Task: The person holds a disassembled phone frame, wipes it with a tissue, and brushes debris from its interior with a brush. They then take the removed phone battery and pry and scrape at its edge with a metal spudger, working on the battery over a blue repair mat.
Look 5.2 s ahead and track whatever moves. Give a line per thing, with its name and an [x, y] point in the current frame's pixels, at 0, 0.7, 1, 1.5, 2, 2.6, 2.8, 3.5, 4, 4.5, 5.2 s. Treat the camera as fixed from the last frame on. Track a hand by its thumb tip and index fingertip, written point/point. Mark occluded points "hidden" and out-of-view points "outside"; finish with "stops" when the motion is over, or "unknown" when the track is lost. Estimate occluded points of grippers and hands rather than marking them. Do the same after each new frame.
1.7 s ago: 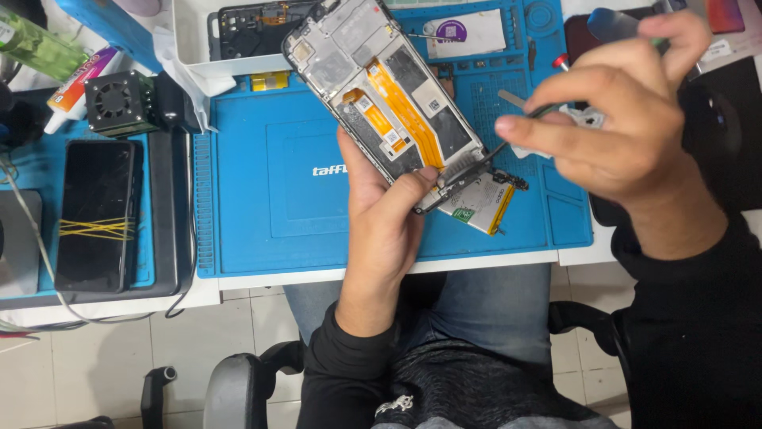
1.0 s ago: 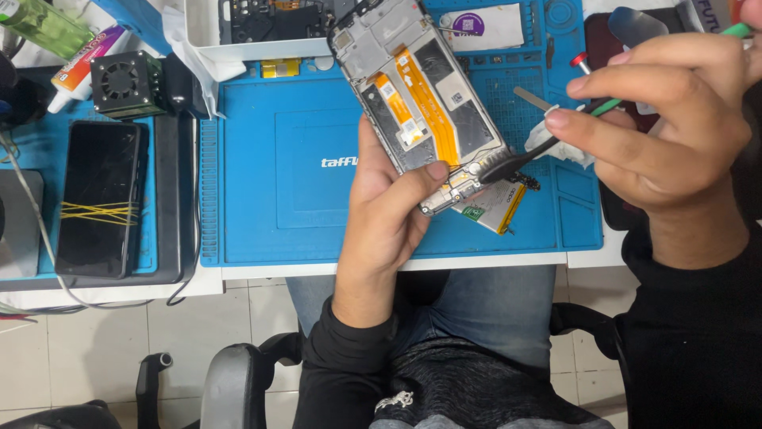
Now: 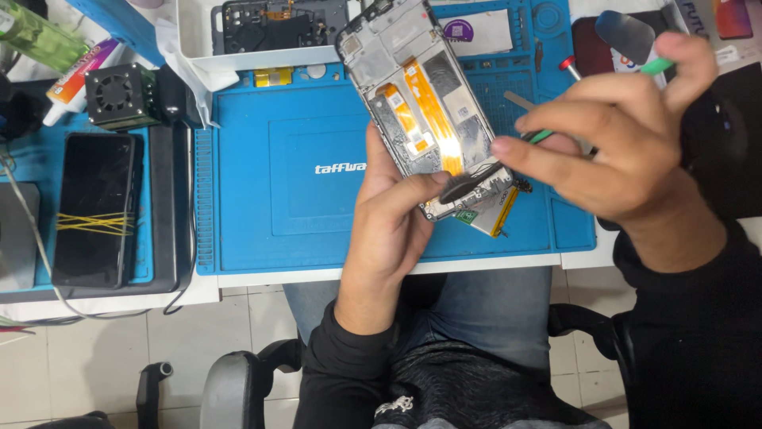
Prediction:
phone frame with orange flex cables: [426, 105] [436, 115] [438, 114] [433, 108] [433, 110] [432, 110] [429, 107] [426, 110] [435, 109] [444, 121] [430, 138]
black and green toothbrush: [550, 131] [604, 130] [578, 136] [559, 138] [568, 135] [554, 144] [556, 136] [566, 124] [563, 133] [627, 107] [671, 142]
left hand: [439, 180]/[409, 97] [439, 180]/[423, 107] [437, 179]/[422, 104] [440, 182]/[418, 100] [440, 185]/[417, 101] [443, 183]/[417, 102] [440, 182]/[415, 101] [438, 180]/[413, 103] [441, 183]/[419, 105] [447, 192]/[428, 113] [459, 222]/[412, 126]
right hand: [532, 139]/[514, 138] [580, 132]/[569, 141] [547, 136]/[528, 147] [531, 152]/[519, 156] [532, 152]/[519, 153] [531, 164]/[515, 162] [538, 149]/[522, 152] [537, 143]/[524, 145] [542, 144]/[526, 148] [620, 136]/[605, 128] [661, 144]/[653, 159]

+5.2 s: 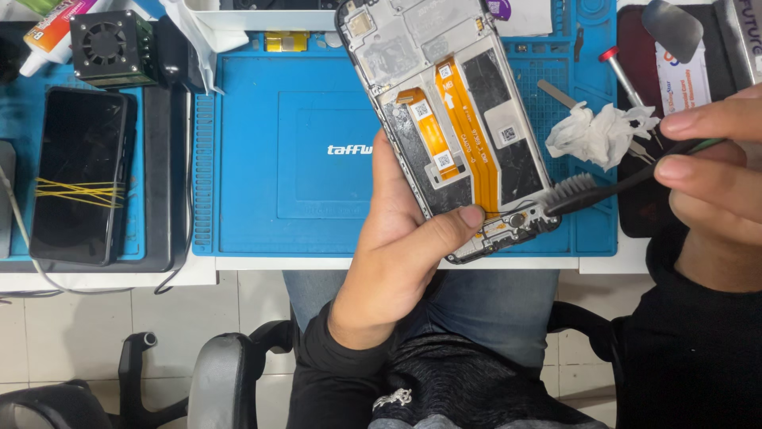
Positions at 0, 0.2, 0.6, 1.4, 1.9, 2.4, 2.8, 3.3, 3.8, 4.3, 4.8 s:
phone frame with orange flex cables: [449, 125] [449, 113] [415, 94] [412, 91] [411, 91] [449, 98] [467, 97] [342, 140] [284, 133] [292, 131] [284, 88]
black and green toothbrush: [691, 148] [691, 146] [623, 146] [602, 156] [746, 70] [651, 134] [607, 145] [610, 36] [612, 86] stops
small dark circuit board: [546, 184] [546, 184] [546, 184] [546, 184] [546, 184] [546, 184] [546, 184] [546, 184] [530, 173] [535, 89] [492, 77]
left hand: [471, 216]/[430, 110] [472, 204]/[429, 98] [468, 170]/[404, 81] [459, 152]/[383, 62] [452, 160]/[387, 62] [469, 179]/[435, 74] [464, 178]/[444, 81] [322, 144]/[275, 59] [266, 121]/[236, 94] [253, 114]/[244, 101] [278, 94]/[236, 86]
right hand: [677, 149]/[670, 164] [685, 152]/[669, 165] [617, 140]/[577, 153] [555, 150]/[542, 150] [685, 95]/[665, 97] [625, 138]/[590, 150] [564, 154]/[555, 149] [589, 41]/[606, 24] [505, 174]/[499, 130] [522, 81]/[504, 57] [486, 75]/[459, 70]

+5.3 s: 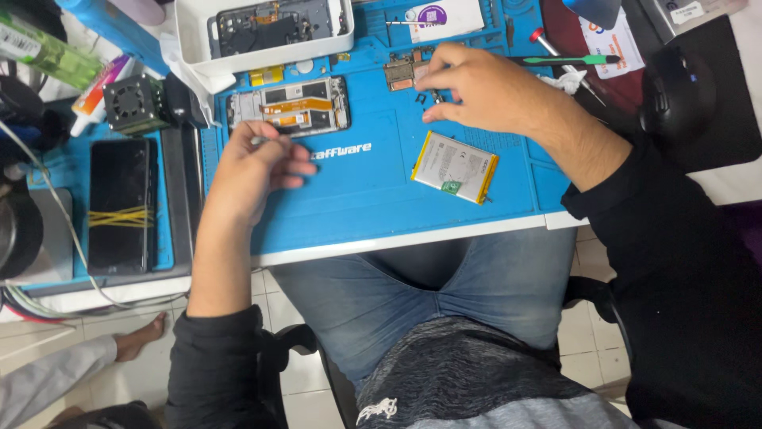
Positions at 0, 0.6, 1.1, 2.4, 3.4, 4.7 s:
silver phone battery with yellow edges: [455, 167] [455, 167] [455, 167] [385, 80] [399, 154] [405, 167]
crumpled white tissue: [560, 83] [560, 83] [560, 83] [560, 83] [560, 83] [492, 105]
small dark circuit board: [433, 93] [398, 79] [377, 86] hidden [369, 83] [369, 83]
black loudspeaker module: hidden hidden hidden [433, 165] [456, 96] [427, 98]
left hand: [283, 143]/[277, 129] [318, 46]/[320, 41] [329, 66]/[331, 59] [384, 81]/[384, 52] [417, 155]/[410, 116] [420, 122]/[422, 89]
right hand: [425, 119]/[419, 91] [413, 100]/[416, 93] [400, 96]/[394, 86] outside [492, 108]/[483, 77] [513, 108]/[499, 104]

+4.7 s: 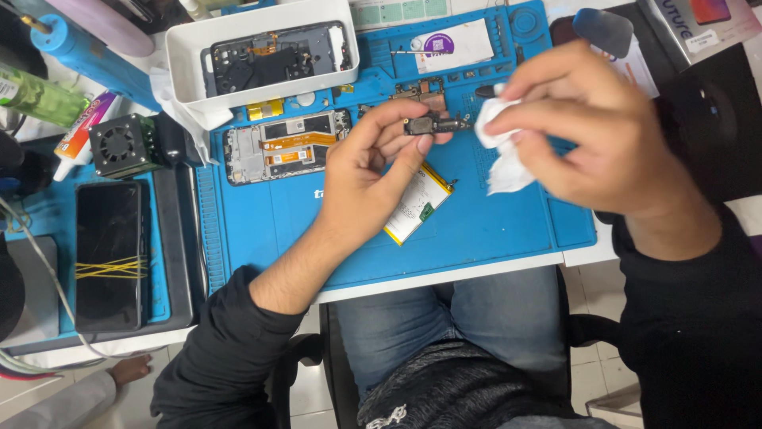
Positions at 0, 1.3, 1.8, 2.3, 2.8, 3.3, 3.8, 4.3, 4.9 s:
crumpled white tissue: [510, 143] [541, 137] [475, 157] [473, 143] [572, 159] [506, 170] [548, 93] [540, 48] [575, 50]
black loudspeaker module: [433, 125] [435, 131] [430, 141] [426, 140] [429, 130] [433, 140] [307, 75] [397, 87] [390, 93]
left hand: [424, 146]/[426, 113] [419, 155]/[410, 128] [425, 167]/[414, 137] [424, 158]/[433, 126] [417, 157]/[423, 123] [424, 168]/[431, 134] [309, 84]/[312, 52] [388, 98]/[396, 69] [419, 222]/[401, 142]
right hand: [521, 133]/[506, 128] [560, 104]/[550, 102] [472, 163]/[471, 147] [462, 143]/[444, 129] [591, 142]/[615, 139] [504, 163]/[526, 142] [545, 66]/[534, 81] [527, 40]/[520, 30] [535, 228]/[526, 193]

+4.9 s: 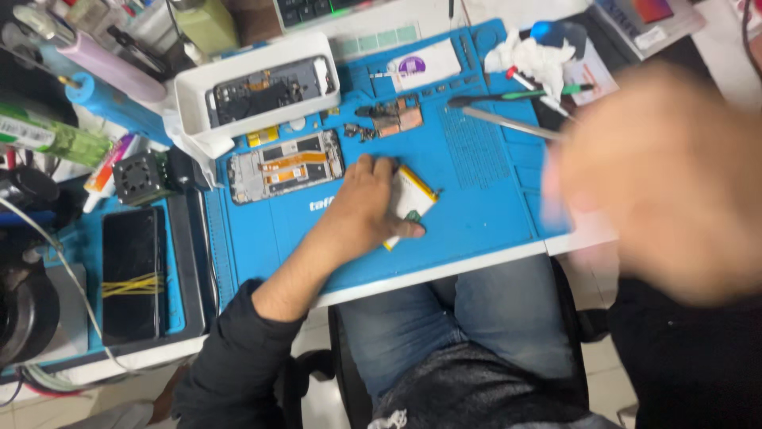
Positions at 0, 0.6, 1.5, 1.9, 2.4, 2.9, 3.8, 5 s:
silver phone battery with yellow edges: [402, 205] [379, 162] [413, 177] [413, 165] [403, 154] [405, 156] [425, 177] [428, 179]
metal tweezers (prying tool): [518, 125] [513, 119] [510, 108] [519, 74] [510, 84] [554, 48] [565, 141] [502, 211]
left hand: [419, 232]/[396, 158] [408, 131]/[405, 91] [441, 189]/[464, 137] [446, 206]/[433, 127] [419, 160]/[418, 126] [418, 165]/[440, 128] [440, 183]/[473, 159] [444, 186]/[466, 157]
right hand: [505, 216]/[492, 184] [511, 131]/[505, 84] [462, 145]/[457, 135] [478, 114]/[457, 101] [482, 110]/[458, 117] [655, 27]/[572, 41] [533, 164]/[568, 118] [450, 156]/[452, 140]

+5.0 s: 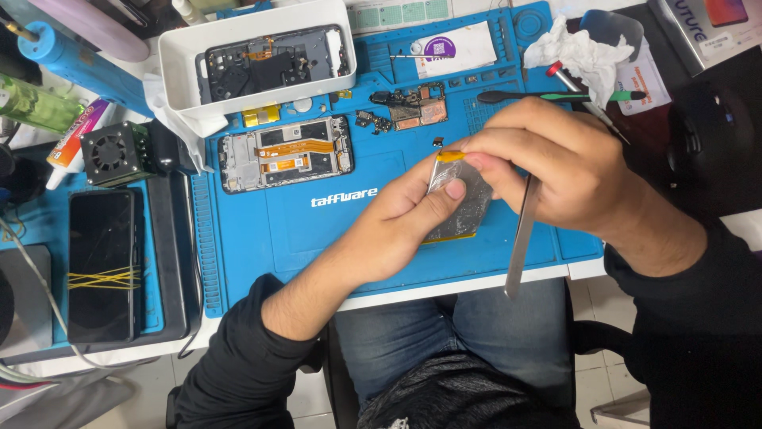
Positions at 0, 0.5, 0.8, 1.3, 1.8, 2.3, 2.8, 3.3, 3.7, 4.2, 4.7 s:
silver phone battery with yellow edges: [458, 197] [454, 190] [450, 185] [447, 176] [450, 183] [445, 181] [441, 198] [452, 197] [453, 198] [448, 201] [441, 200]
metal tweezers (prying tool): [524, 226] [503, 245] [494, 244] [508, 235] [486, 234] [493, 248] [492, 253] [479, 245] [480, 244] [511, 245] [496, 251]
left hand: [456, 186]/[482, 154] [464, 191]/[488, 160] [464, 193]/[478, 133] [457, 183]/[464, 116] [466, 191]/[483, 134] [451, 201]/[465, 122] [437, 177]/[468, 128] [455, 180]/[462, 124] [460, 187]/[474, 135] [451, 185]/[479, 141] [441, 176]/[472, 127]
right hand: [468, 155]/[474, 138] [455, 177]/[461, 156] [449, 170]/[458, 156] [453, 174]/[462, 158] [459, 175]/[472, 163] [450, 184]/[465, 155] [451, 181]/[464, 159] [454, 170]/[471, 156] [459, 169]/[478, 162] [464, 176]/[474, 159] [452, 175]/[461, 152]

